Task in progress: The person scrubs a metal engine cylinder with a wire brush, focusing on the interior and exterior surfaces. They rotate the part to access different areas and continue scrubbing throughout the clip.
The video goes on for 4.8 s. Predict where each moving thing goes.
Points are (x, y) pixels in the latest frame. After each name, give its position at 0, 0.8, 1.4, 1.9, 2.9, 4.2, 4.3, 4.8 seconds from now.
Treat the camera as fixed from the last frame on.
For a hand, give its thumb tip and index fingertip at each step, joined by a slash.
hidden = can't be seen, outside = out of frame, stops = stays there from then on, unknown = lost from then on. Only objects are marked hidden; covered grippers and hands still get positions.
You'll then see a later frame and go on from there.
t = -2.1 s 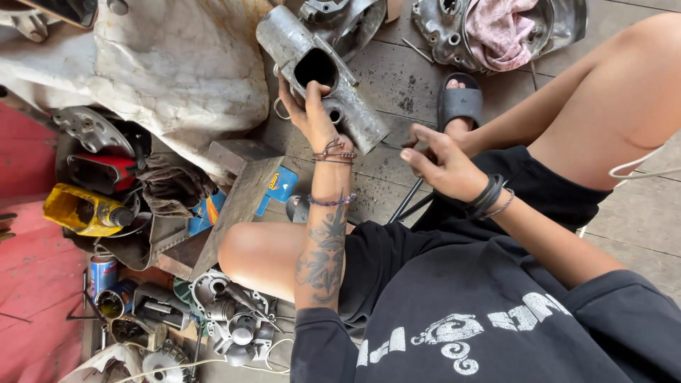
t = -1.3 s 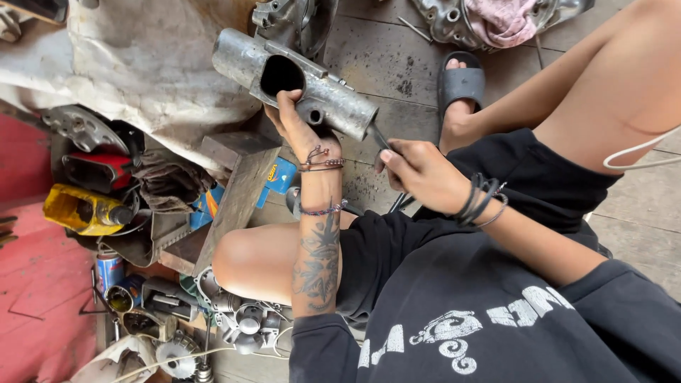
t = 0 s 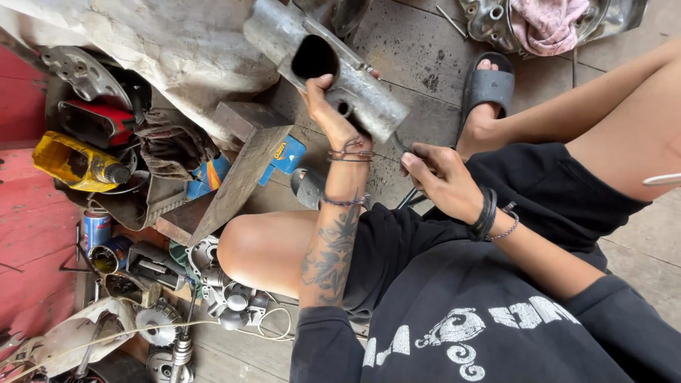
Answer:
metal engine cylinder casing: (322, 57) (342, 38) (347, 31) (330, 34) (330, 36) (320, 39) (326, 42) (326, 41)
wire brush: (404, 149) (424, 153) (410, 148) (414, 139) (414, 133) (405, 152) (416, 138) (413, 146)
left hand: (333, 78)/(327, 79) (352, 47)/(316, 48) (357, 49)/(316, 34) (338, 62)/(322, 50) (333, 63)/(329, 62) (324, 62)/(346, 58) (327, 59)/(349, 55) (329, 58)/(353, 51)
right hand: (406, 154)/(413, 179) (428, 157)/(425, 183) (411, 153)/(408, 157) (412, 146)/(420, 160) (413, 147)/(424, 146) (439, 179)/(419, 151) (448, 172)/(428, 141) (450, 168)/(430, 144)

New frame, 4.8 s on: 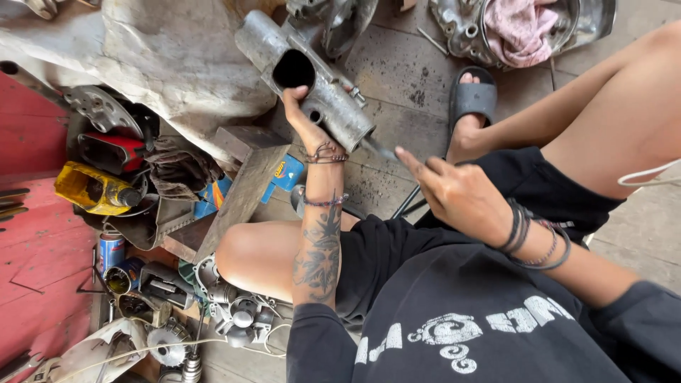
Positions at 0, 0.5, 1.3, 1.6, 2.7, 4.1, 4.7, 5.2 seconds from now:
metal engine cylinder casing: (304, 66) (310, 67) (319, 59) (309, 70) (319, 61) (306, 71) (297, 76) (298, 82)
wire brush: (387, 154) (400, 162) (392, 157) (389, 164) (393, 163) (401, 144) (390, 133) (392, 147)
left hand: (307, 80)/(331, 73) (308, 91)/(314, 86) (330, 74)/(303, 69) (322, 84)/(310, 76) (331, 79)/(301, 67) (313, 91)/(307, 90) (302, 96)/(300, 94) (305, 100)/(297, 97)
right hand: (423, 172)/(403, 152) (406, 161)/(398, 181) (396, 153)/(388, 171) (393, 160)/(386, 181) (391, 153)/(390, 170) (411, 157)/(414, 145) (406, 150)/(395, 131) (402, 152)/(390, 151)

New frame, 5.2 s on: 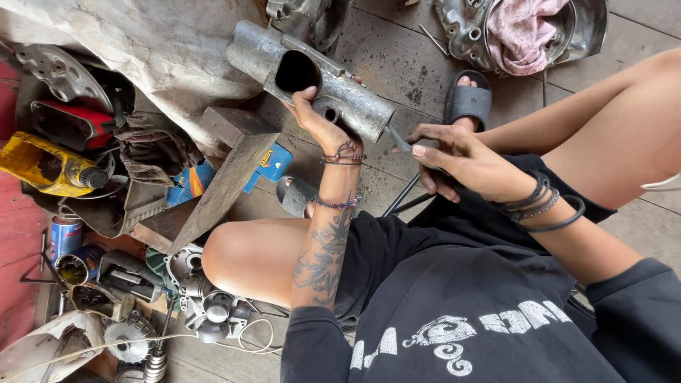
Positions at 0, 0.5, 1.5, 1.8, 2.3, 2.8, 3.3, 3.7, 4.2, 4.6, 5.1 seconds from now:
metal engine cylinder casing: (306, 68) (329, 54) (345, 37) (340, 42) (294, 63) (279, 73) (287, 74) (287, 66) (292, 66) (298, 57) (305, 48)
wire brush: (406, 147) (423, 129) (428, 150) (432, 130) (436, 99) (394, 134) (388, 155) (402, 141) (397, 115) (403, 122) (403, 128)
left hand: (314, 88)/(303, 85) (326, 77)/(330, 66) (345, 57)/(323, 50) (342, 63)/(306, 50) (296, 88)/(301, 89) (282, 89)/(296, 82) (287, 88)/(309, 79) (285, 81)/(305, 73) (290, 79)/(308, 70) (298, 75)/(320, 68) (303, 69)/(313, 72)
right hand: (417, 153)/(404, 150) (437, 142)/(421, 130) (448, 155)/(439, 153) (456, 159)/(445, 140) (458, 121)/(445, 101) (408, 146)/(404, 136) (401, 155)/(403, 165) (407, 143)/(409, 139) (396, 118)/(404, 113) (404, 124)/(414, 119) (406, 128)/(410, 121)

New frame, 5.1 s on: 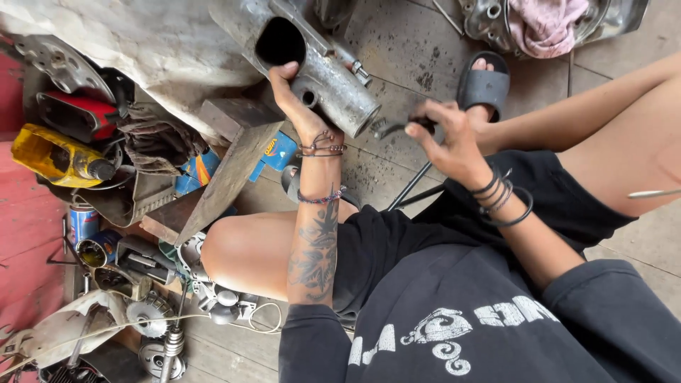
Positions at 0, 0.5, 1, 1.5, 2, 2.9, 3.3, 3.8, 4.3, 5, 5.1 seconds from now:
metal engine cylinder casing: (297, 43) (299, 45) (306, 48) (306, 35) (306, 58) (317, 71) (302, 63) (301, 69) (293, 71) (356, 91) (340, 22)
wire brush: (406, 126) (404, 116) (410, 112) (456, 104) (383, 100) (349, 71) (345, 34) (344, 43) (308, 78) (301, 59) (297, 70)
left hand: (295, 66)/(308, 68) (299, 69)/(321, 64) (305, 72)/(331, 67) (301, 61)/(330, 56) (291, 81)/(302, 71) (287, 100)/(297, 80) (276, 90)/(305, 80) (273, 93)/(317, 71) (277, 99)/(313, 77) (316, 67)/(336, 50) (304, 56)/(326, 35)
right hand: (409, 126)/(414, 118) (406, 118)/(408, 110) (411, 114)/(418, 116) (447, 96)/(456, 115) (348, 91)/(371, 101) (328, 81)/(351, 84) (319, 87)/(341, 92) (316, 97)/(338, 101) (283, 107)/(310, 99) (285, 90)/(312, 84) (285, 113)/(309, 103)

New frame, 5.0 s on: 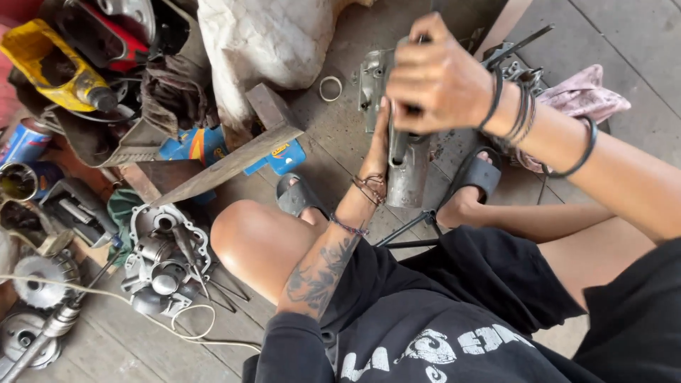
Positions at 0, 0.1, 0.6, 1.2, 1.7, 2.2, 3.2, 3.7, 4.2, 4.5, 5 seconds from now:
metal engine cylinder casing: (408, 138) (423, 81) (418, 133) (415, 116) (413, 117) (398, 119) (388, 112) (383, 109) (380, 105) (356, 111) (353, 126)
wire brush: (410, 96) (403, 103) (415, 57) (426, 66) (423, 80) (415, 94) (432, 65) (427, 84) (420, 103) (432, 110) (398, 160)
left hand: (385, 105)/(404, 99) (384, 93)/(404, 85) (391, 124)/(400, 116) (382, 124)/(410, 127) (378, 120)/(409, 123) (374, 124)/(411, 134) (360, 122)/(390, 111) (351, 120)/(387, 112) (341, 111)/(386, 131) (320, 131)/(361, 147) (338, 157)/(305, 144)
right hand: (385, 113)/(405, 118) (377, 131)/(396, 131) (387, 102)/(403, 102) (405, 75)/(422, 76) (419, 52)/(434, 66) (405, 77)/(418, 87) (423, 61)/(434, 78) (415, 83)/(424, 97) (406, 100)/(418, 121) (433, 128)/(425, 115) (399, 165)/(395, 142)

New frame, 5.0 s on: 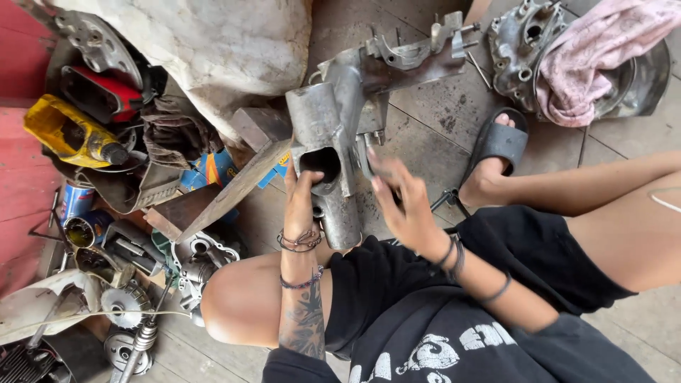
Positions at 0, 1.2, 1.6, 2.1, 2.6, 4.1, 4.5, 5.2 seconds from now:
metal engine cylinder casing: (335, 130) (337, 125) (327, 120) (337, 115) (342, 119) (344, 101) (354, 103) (356, 83)
wire brush: (372, 172) (359, 159) (352, 151) (360, 124) (368, 119) (397, 123) (398, 139) (417, 141)
left hand: (321, 170)/(293, 157) (330, 160)/(306, 137) (318, 164)/(297, 151) (328, 162)/(328, 133) (330, 159)/(322, 117) (330, 136)/(314, 102) (344, 131)/(323, 107) (354, 110)/(324, 104)
right hand: (375, 176)/(364, 155) (364, 174)/(347, 152) (358, 163)/(339, 144) (372, 127)/(364, 117) (351, 99)/(371, 105) (348, 161)/(374, 169) (345, 164)/(369, 170) (375, 188)/(413, 124)

